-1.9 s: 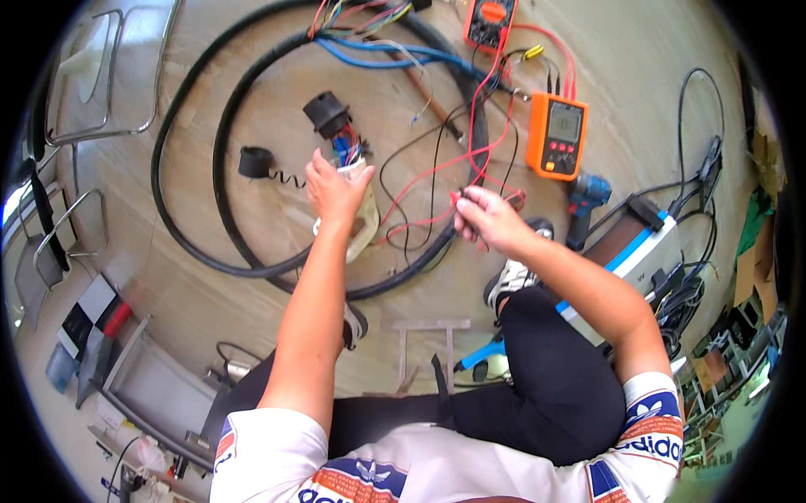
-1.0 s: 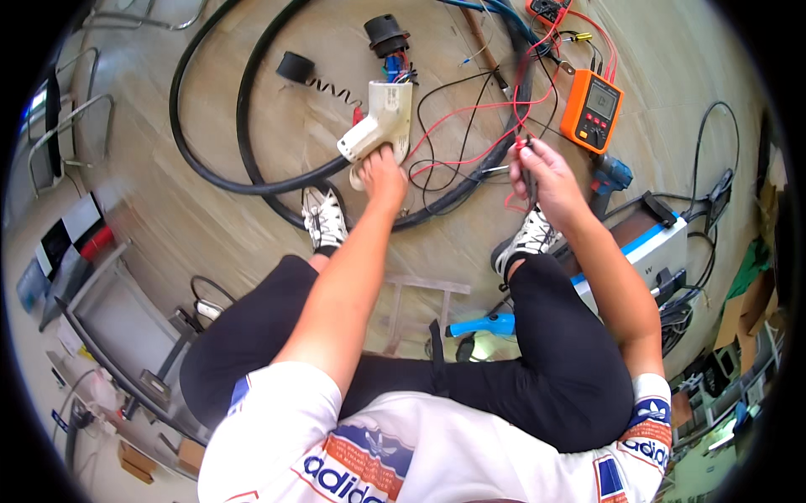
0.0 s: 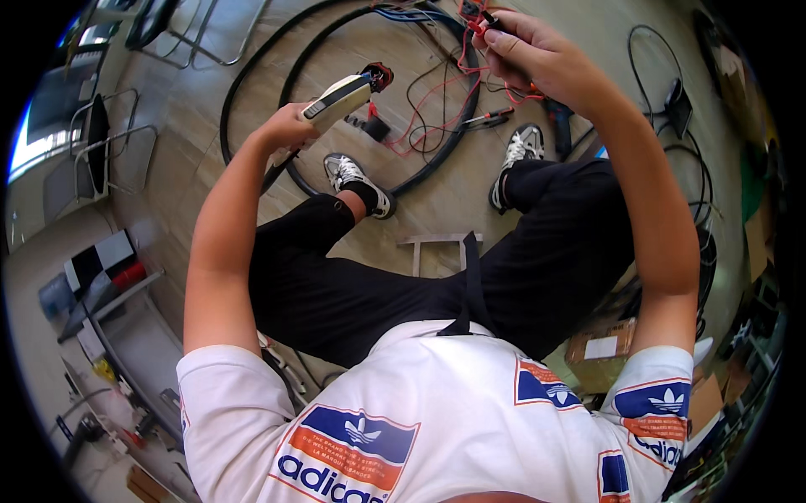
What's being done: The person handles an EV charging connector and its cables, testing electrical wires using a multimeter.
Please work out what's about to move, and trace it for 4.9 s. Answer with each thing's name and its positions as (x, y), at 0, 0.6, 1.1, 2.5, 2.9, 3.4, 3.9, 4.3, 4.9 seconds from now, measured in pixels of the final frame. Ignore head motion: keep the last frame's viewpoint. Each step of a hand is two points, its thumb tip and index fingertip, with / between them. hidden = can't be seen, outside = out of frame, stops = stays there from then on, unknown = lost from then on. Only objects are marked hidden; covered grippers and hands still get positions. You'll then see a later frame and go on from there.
white EV charging connector with black plug head: (335, 101) (339, 110) (335, 89) (358, 110) (352, 113) stops
red and black test probes: (489, 30) (453, 28) (438, 40) (469, 97) (445, 116) (401, 95) (394, 95) (397, 96) (400, 108)
left hand: (318, 134)/(325, 119) (309, 117)/(315, 116) (304, 88)/(309, 89) (333, 96)/(334, 90) (328, 101)/(329, 92) (332, 96)/(332, 88) stops
right hand: (485, 32)/(475, 46) (480, 43)/(476, 57) (469, 55)/(471, 68) (486, 107)/(489, 116) (440, 127)/(450, 132) (395, 106)/(400, 111) (395, 108)/(396, 115) (399, 106)/(400, 113) (399, 119)/(400, 122)

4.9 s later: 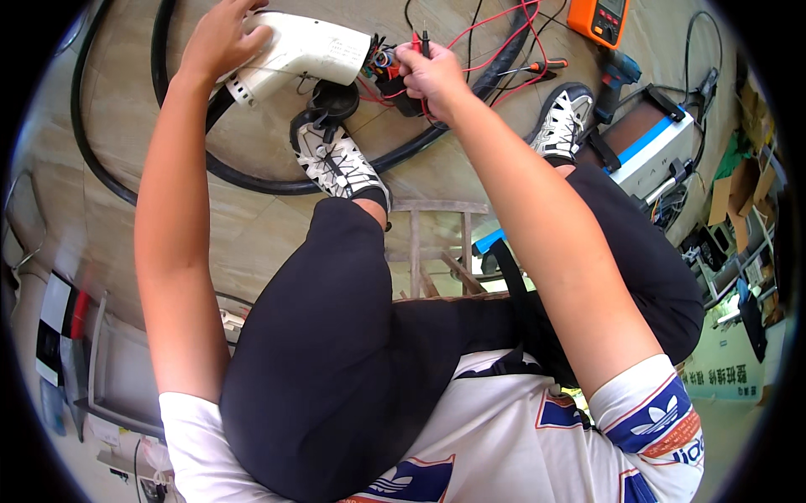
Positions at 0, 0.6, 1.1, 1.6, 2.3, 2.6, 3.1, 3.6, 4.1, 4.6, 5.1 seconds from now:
white EV charging connector with black plug head: (305, 48) (308, 49) (305, 50) (307, 50) (308, 45) (316, 46) (328, 61) (313, 68) (301, 60) (307, 65) (307, 64)
red and black test probes: (421, 48) (528, 108) (514, 122) (521, 118) stops
left hand: (266, 22)/(267, 1) (287, 9)/(258, 16) (281, 11)/(258, 15) (285, 12)/(260, 18) (291, 8)/(270, 8) (295, 4)/(277, 3) (354, 14)/(350, 2) (401, 66)/(416, 50) (413, 42)/(400, 39) (401, 47)/(386, 42) (401, 46)/(380, 39)
right hand: (399, 51)/(400, 54) (496, 90)/(494, 102) (495, 114)/(504, 124) (561, 48)/(561, 48) (549, 37)/(554, 38) (424, 39)/(420, 45) (405, 57)/(402, 62) (410, 54)/(406, 59) (395, 49)/(393, 56) (399, 59)/(407, 56) (402, 123)/(421, 74)

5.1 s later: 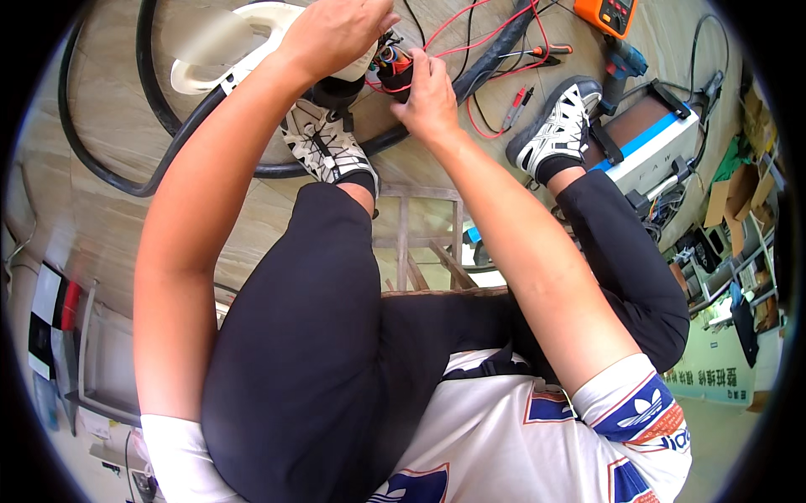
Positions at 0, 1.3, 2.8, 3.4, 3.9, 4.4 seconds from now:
white EV charging connector with black plug head: (292, 43) (327, 95) (350, 22) (322, 6) (252, 6) (327, 103)
left hand: (393, 21)/(371, 14) (377, 21)/(359, 18) (372, 31)/(374, 23) outside (223, 1)/(201, 7) (357, 34)/(355, 26)
right hand: (393, 106)/(414, 53) (393, 143)/(409, 100) (422, 113)/(434, 84) (446, 93)/(428, 76) (442, 96)/(393, 97) (458, 129)/(395, 194)

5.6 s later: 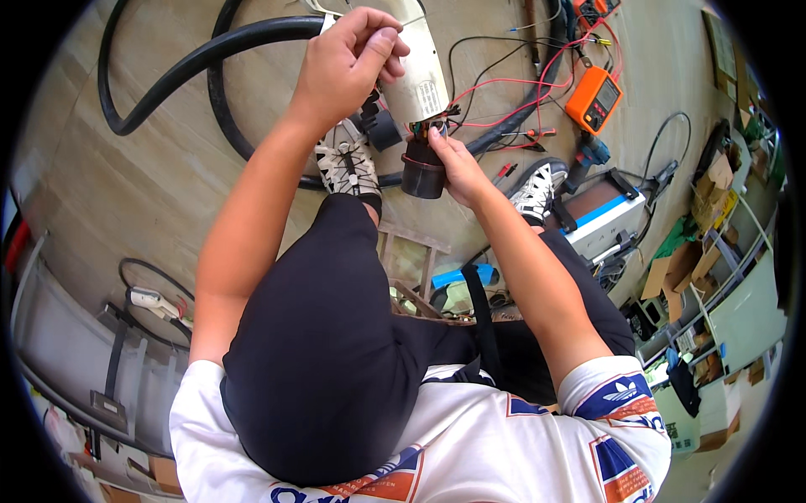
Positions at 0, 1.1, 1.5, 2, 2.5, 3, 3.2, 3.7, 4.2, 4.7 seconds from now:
white EV charging connector with black plug head: (409, 63) (389, 67) (397, 70) (407, 86) stops
left hand: (392, 39)/(398, 37) (387, 32)/(388, 31) (402, 43)/(400, 40) (409, 77)/(406, 73) (408, 83)/(406, 79) (407, 91)/(400, 91) (408, 92)/(401, 90) (408, 92)/(399, 90) (408, 92)/(402, 92) (413, 92)/(411, 89)
right hand: (429, 133)/(409, 145) (413, 108)/(408, 118) (410, 117)/(436, 120) (436, 98)/(439, 91) (436, 96)/(435, 100) (435, 101)/(430, 102) stops

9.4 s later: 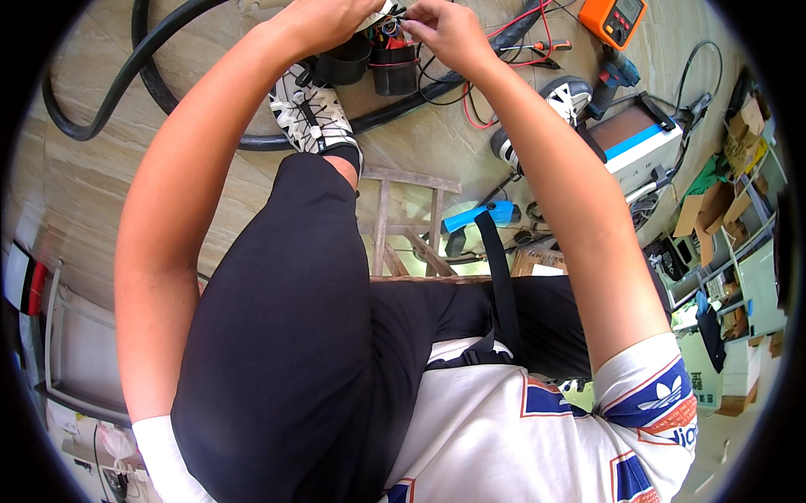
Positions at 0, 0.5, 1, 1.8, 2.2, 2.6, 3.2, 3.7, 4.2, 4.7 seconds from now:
white EV charging connector with black plug head: (369, 15) (370, 15) (368, 16) (349, 7) outside outside outside outside stops
red and black test probes: (519, 93) (519, 93) (519, 93) (519, 93) (519, 93) (519, 93) (515, 92) (451, 9) (440, 5) outside
left hand: (366, 14)/(364, 8) (365, 14)/(364, 10) (364, 16)/(364, 11) (362, 16)/(364, 10) (359, 12)/(363, 7) (368, 17)/(368, 14) (387, 18)/(378, 13) (396, 10)/(392, 7) (395, 13)/(388, 11) (395, 17)/(384, 14)
right hand: (405, 21)/(410, 19) (410, 18)/(405, 25) (403, 17)/(398, 23) (400, 17)/(396, 22) (406, 22)/(402, 29) (518, 56)/(516, 57) (500, 89)/(509, 96) (445, 23)/(438, 14) (434, 19)/(426, 10) (430, 17)/(422, 9)

